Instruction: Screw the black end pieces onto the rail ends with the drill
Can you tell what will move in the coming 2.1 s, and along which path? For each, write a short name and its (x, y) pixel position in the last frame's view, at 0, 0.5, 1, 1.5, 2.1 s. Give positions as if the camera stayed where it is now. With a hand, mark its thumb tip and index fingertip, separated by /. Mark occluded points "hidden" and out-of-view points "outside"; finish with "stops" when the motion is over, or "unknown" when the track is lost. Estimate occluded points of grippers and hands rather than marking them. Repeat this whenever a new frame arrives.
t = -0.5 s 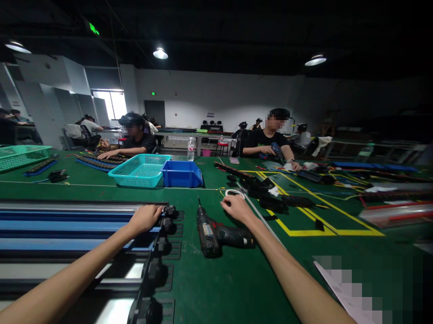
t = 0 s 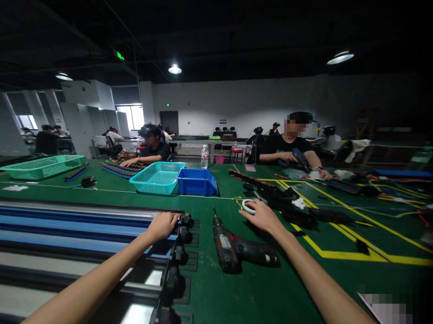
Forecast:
right hand: (243, 212)/(246, 207) (244, 215)/(251, 216) (243, 207)/(246, 200) stops

